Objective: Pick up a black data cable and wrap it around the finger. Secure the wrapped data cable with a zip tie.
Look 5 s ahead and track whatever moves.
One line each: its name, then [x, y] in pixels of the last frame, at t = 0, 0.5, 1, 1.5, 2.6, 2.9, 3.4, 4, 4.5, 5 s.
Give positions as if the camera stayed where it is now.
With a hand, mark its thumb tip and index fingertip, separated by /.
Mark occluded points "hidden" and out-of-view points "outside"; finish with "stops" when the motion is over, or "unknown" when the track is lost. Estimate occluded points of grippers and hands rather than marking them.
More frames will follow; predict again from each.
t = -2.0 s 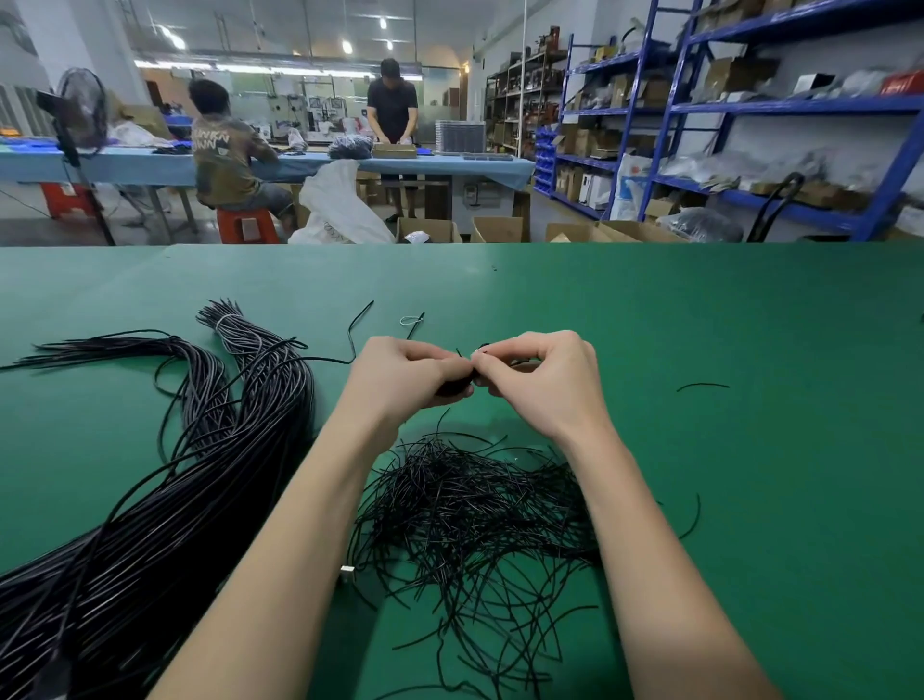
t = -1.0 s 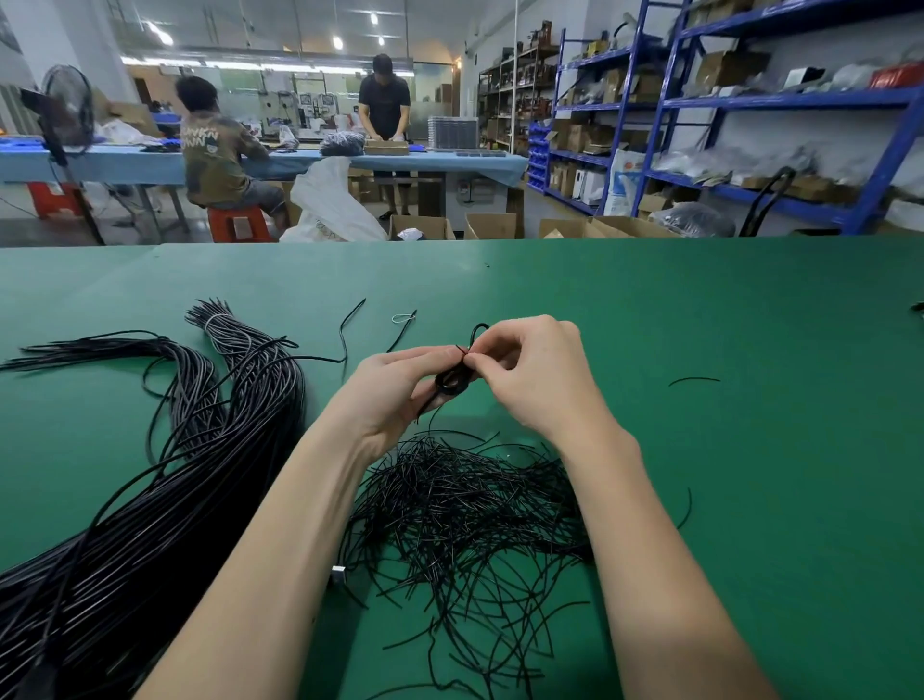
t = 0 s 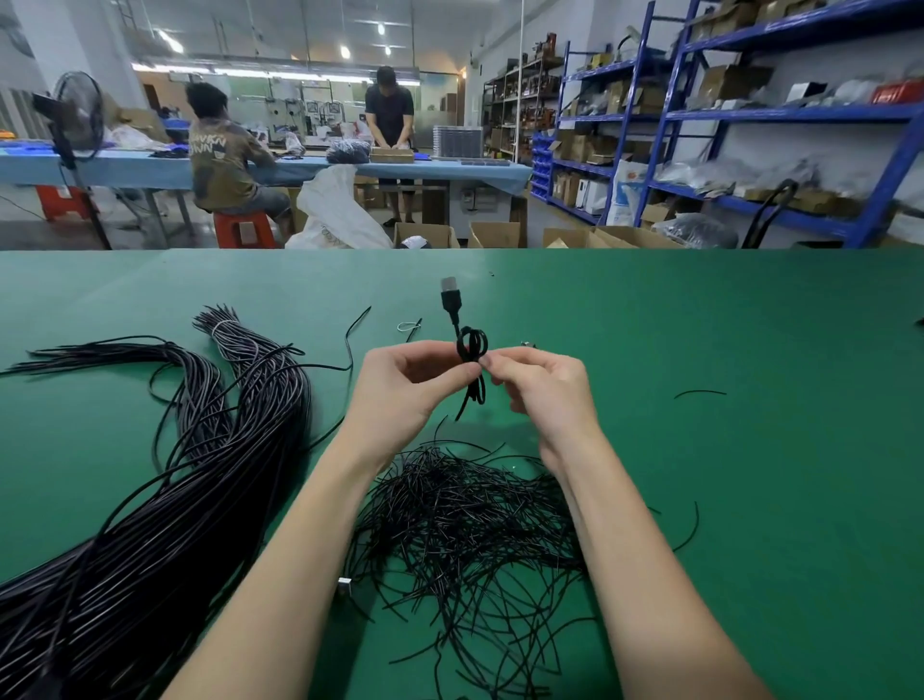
black USB data cable: [471, 355] [467, 374] [467, 365] [453, 367] [456, 364] [446, 361] [452, 368] [447, 370] [446, 366] [449, 374]
black twist tie: [481, 361] [485, 378] [475, 364] [466, 371] [465, 364] [454, 358] [461, 368] [454, 374] [455, 365] [459, 374]
left hand: [477, 371]/[478, 351] [474, 380]/[479, 378] [468, 370]/[477, 369] [457, 370]/[457, 373] [462, 364]/[463, 362] [452, 361]/[452, 362] [458, 372]/[457, 373] [450, 371]/[454, 374] [449, 366]/[450, 370] [453, 373]/[454, 371]
right hand: [479, 357]/[480, 363] [479, 387]/[479, 368] [477, 363]/[477, 375] [469, 384]/[467, 365] [466, 365]/[469, 378] [459, 360]/[467, 356] [468, 371]/[467, 378] [452, 380]/[464, 386] [460, 366]/[461, 370] [464, 369]/[463, 385]

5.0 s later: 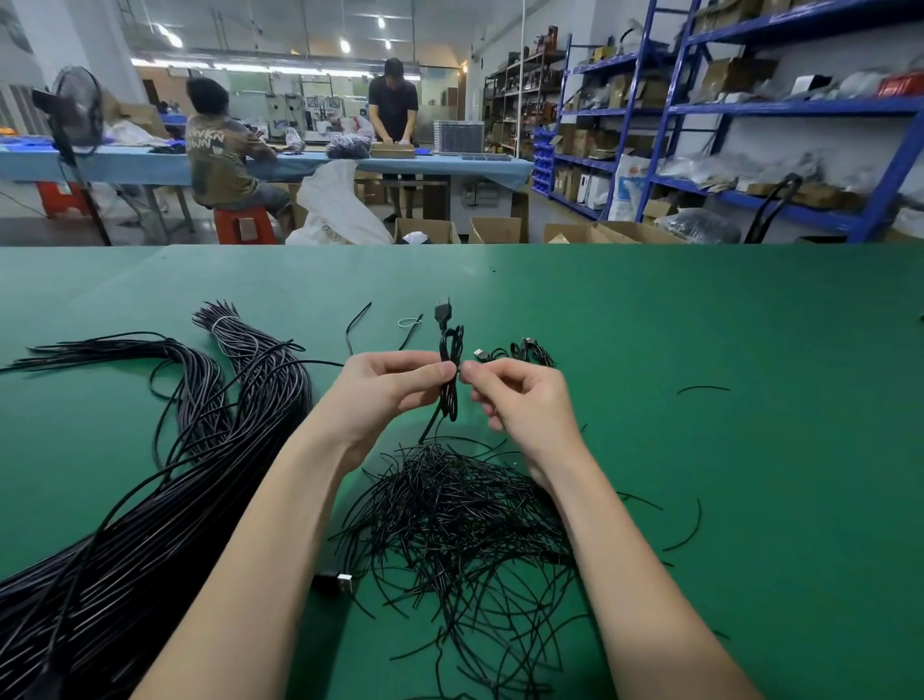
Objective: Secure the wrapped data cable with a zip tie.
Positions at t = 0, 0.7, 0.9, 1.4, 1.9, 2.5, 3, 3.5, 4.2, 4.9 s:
black USB data cable: [449, 369] [439, 364] [436, 363] [418, 358] [455, 353] [472, 364] [458, 370] stops
black USB data cable: [409, 335] [409, 335] [409, 335] [409, 335] [409, 335] [409, 335] [357, 384] [365, 393] [425, 357] [475, 337]
black twist tie: [459, 369] [454, 367] [453, 367] [451, 374] [479, 367] hidden hidden hidden hidden hidden
left hand: [454, 369]/[455, 367] [446, 364]/[446, 361] [446, 361]/[445, 355] [450, 366]/[448, 361] [447, 372]/[446, 355] [445, 374]/[450, 376] [371, 399]/[370, 389] [373, 397]/[391, 392] [441, 358]/[460, 344] [426, 342]/[424, 373]
right hand: [464, 365]/[463, 381] [466, 368]/[459, 381] [456, 372]/[450, 380] [438, 381]/[448, 365] [475, 373]/[479, 362] [486, 377]/[493, 358] [466, 401]/[459, 405] [435, 413]/[429, 419] [429, 404]/[407, 408] [555, 337]/[546, 335]

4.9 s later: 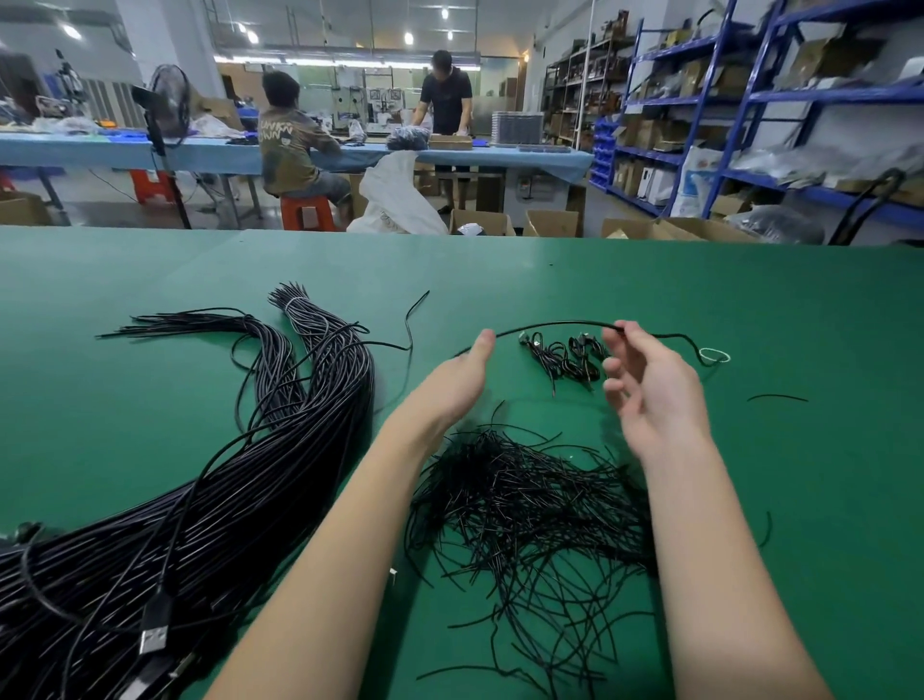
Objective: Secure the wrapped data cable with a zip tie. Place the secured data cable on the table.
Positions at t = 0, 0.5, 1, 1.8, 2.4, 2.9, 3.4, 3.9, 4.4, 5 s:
black USB data cable: [556, 323] [506, 357] [495, 374] [512, 395] [477, 360] [491, 395] [465, 342] [482, 370] [486, 364] [492, 366]
left hand: [490, 330]/[483, 361] [509, 349]/[534, 359] [457, 306]/[503, 308] [541, 343]/[583, 381] [455, 296]/[510, 298] [508, 332]/[566, 374] [432, 294]/[490, 297] [486, 312]/[551, 350] [474, 310]/[524, 345] [520, 335]/[527, 342]
right hand: [623, 332]/[613, 330] [513, 361]/[519, 360] [517, 395]/[508, 412] [515, 329]/[527, 354] [494, 382]/[487, 413] [534, 379]/[545, 390] [486, 346]/[480, 368] [528, 400]/[552, 400] [531, 335]/[512, 331] [506, 363]/[512, 359]

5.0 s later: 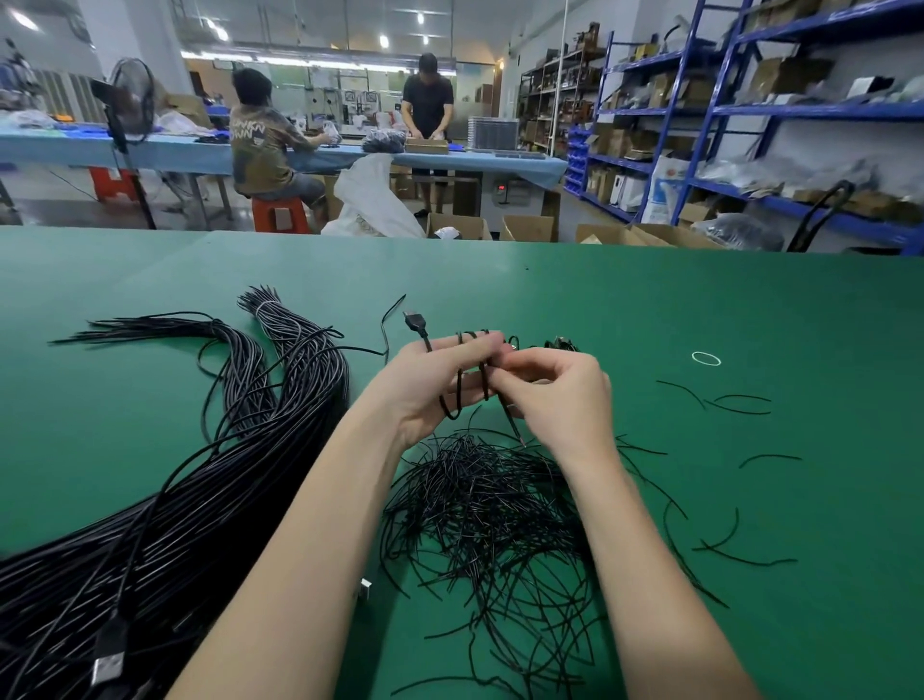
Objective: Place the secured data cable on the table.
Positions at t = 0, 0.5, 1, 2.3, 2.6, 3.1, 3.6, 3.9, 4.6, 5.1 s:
black USB data cable: [468, 374] [464, 372] [463, 372] [511, 399] [501, 390] [520, 387] [532, 381] [543, 373] [500, 368] [495, 357]
black twist tie: hidden hidden hidden hidden hidden hidden hidden hidden [508, 438] [525, 416]
left hand: [497, 340]/[503, 348] [484, 329]/[495, 339] [488, 332]/[502, 336] [523, 360]/[543, 388] [530, 377]/[536, 391] [533, 367]/[545, 387] [542, 377]/[529, 381] [544, 387]/[548, 393] [505, 372]/[505, 371] [494, 364]/[493, 364]
right hand: [483, 369]/[489, 365] [485, 380]/[486, 365] [480, 380]/[487, 381] [521, 359]/[523, 350] [513, 348]/[522, 347] [523, 350]/[542, 373] [535, 346]/[549, 366] [542, 357]/[555, 374] [512, 455]/[513, 448] [524, 393]/[520, 394]

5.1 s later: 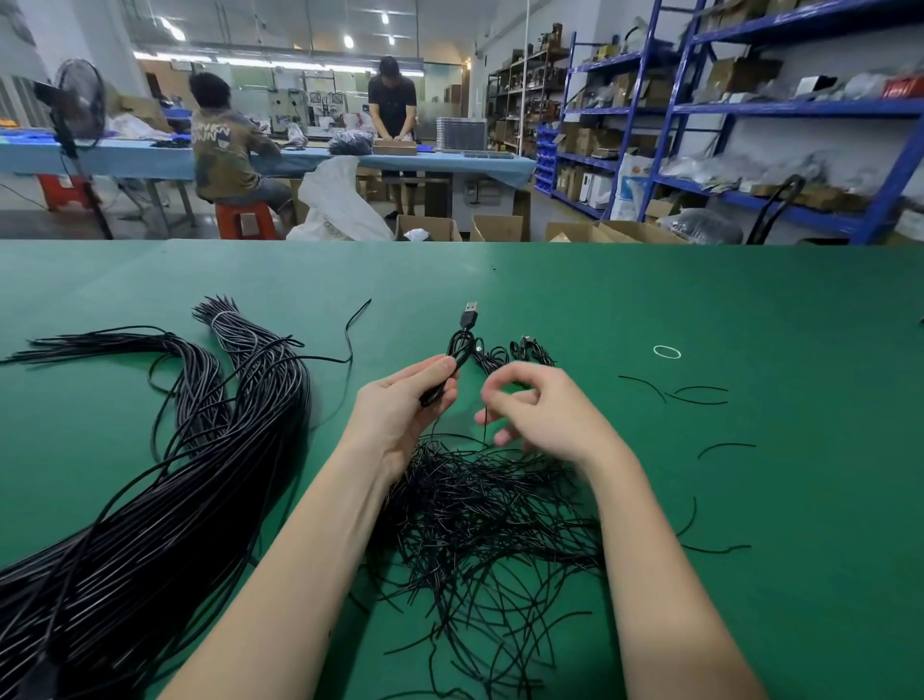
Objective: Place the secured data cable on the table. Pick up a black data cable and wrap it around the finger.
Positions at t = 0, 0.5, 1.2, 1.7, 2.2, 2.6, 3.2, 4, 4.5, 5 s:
black USB data cable: [453, 361] [478, 361] [481, 373] [474, 364] [466, 360] [488, 406] [455, 391] [449, 382] stops
black twist tie: [485, 419] [475, 369] [462, 357] [458, 358] [472, 375] [477, 387] [449, 373] [459, 371] [451, 374] [451, 377]
left hand: [453, 368]/[452, 368] [470, 376]/[468, 371] [471, 368]/[471, 370] [467, 368]/[471, 367] [453, 360]/[464, 358] [475, 398]/[480, 402] [453, 386]/[454, 390] [455, 377]/[449, 369] [448, 382]/[450, 375] [453, 378]/[459, 384]
right hand: [484, 395]/[480, 396] [481, 368]/[482, 360] [474, 361]/[482, 365] [468, 384]/[459, 395] [475, 389]/[459, 383] [485, 395]/[474, 389] [464, 382]/[462, 387] [460, 377]/[460, 369] stops

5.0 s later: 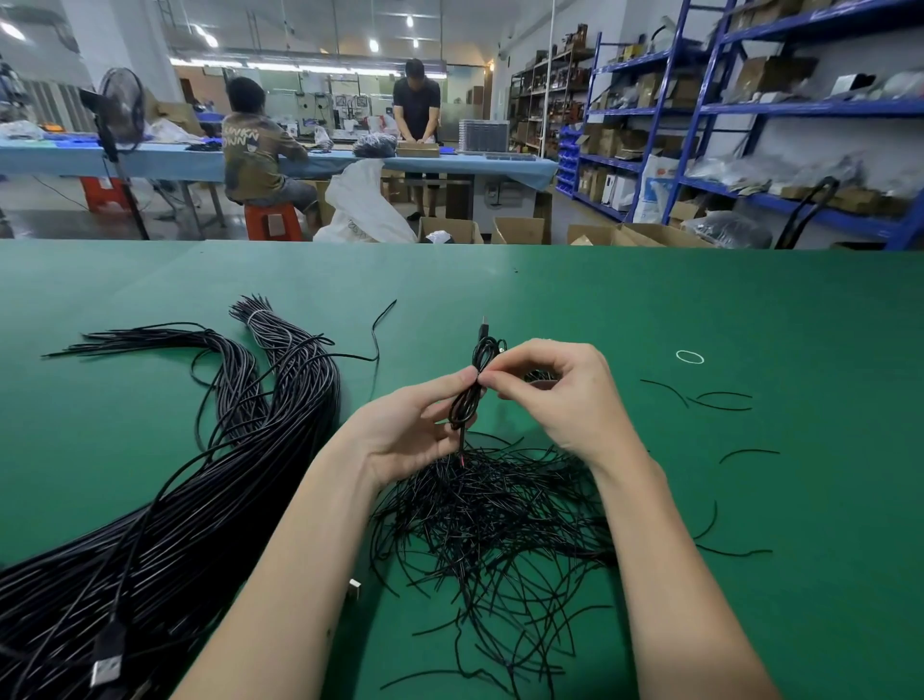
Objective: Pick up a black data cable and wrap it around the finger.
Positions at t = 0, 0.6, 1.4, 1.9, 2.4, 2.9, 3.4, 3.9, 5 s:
black USB data cable: [474, 378] [471, 381] [472, 367] [496, 362] [477, 382] [493, 362] [464, 391] [467, 383] [462, 374]
black twist tie: [478, 377] [475, 375] [492, 356] [485, 363] [478, 370] [475, 368] [473, 366] [480, 376] [476, 378]
left hand: [481, 378]/[486, 384] [480, 385]/[483, 391] [481, 370]/[486, 362] [485, 376]/[494, 364] [483, 375]/[483, 382] [486, 373]/[492, 360] [474, 363]/[486, 386] [472, 373]/[475, 390] [465, 362]/[461, 384]
right hand: [482, 378]/[486, 375] [478, 374]/[480, 376] [497, 354]/[501, 360] [502, 368]/[498, 372] [482, 371]/[485, 372] [496, 363]/[490, 370] [475, 368]/[479, 373] [487, 382]/[482, 374] [474, 377]/[470, 383]

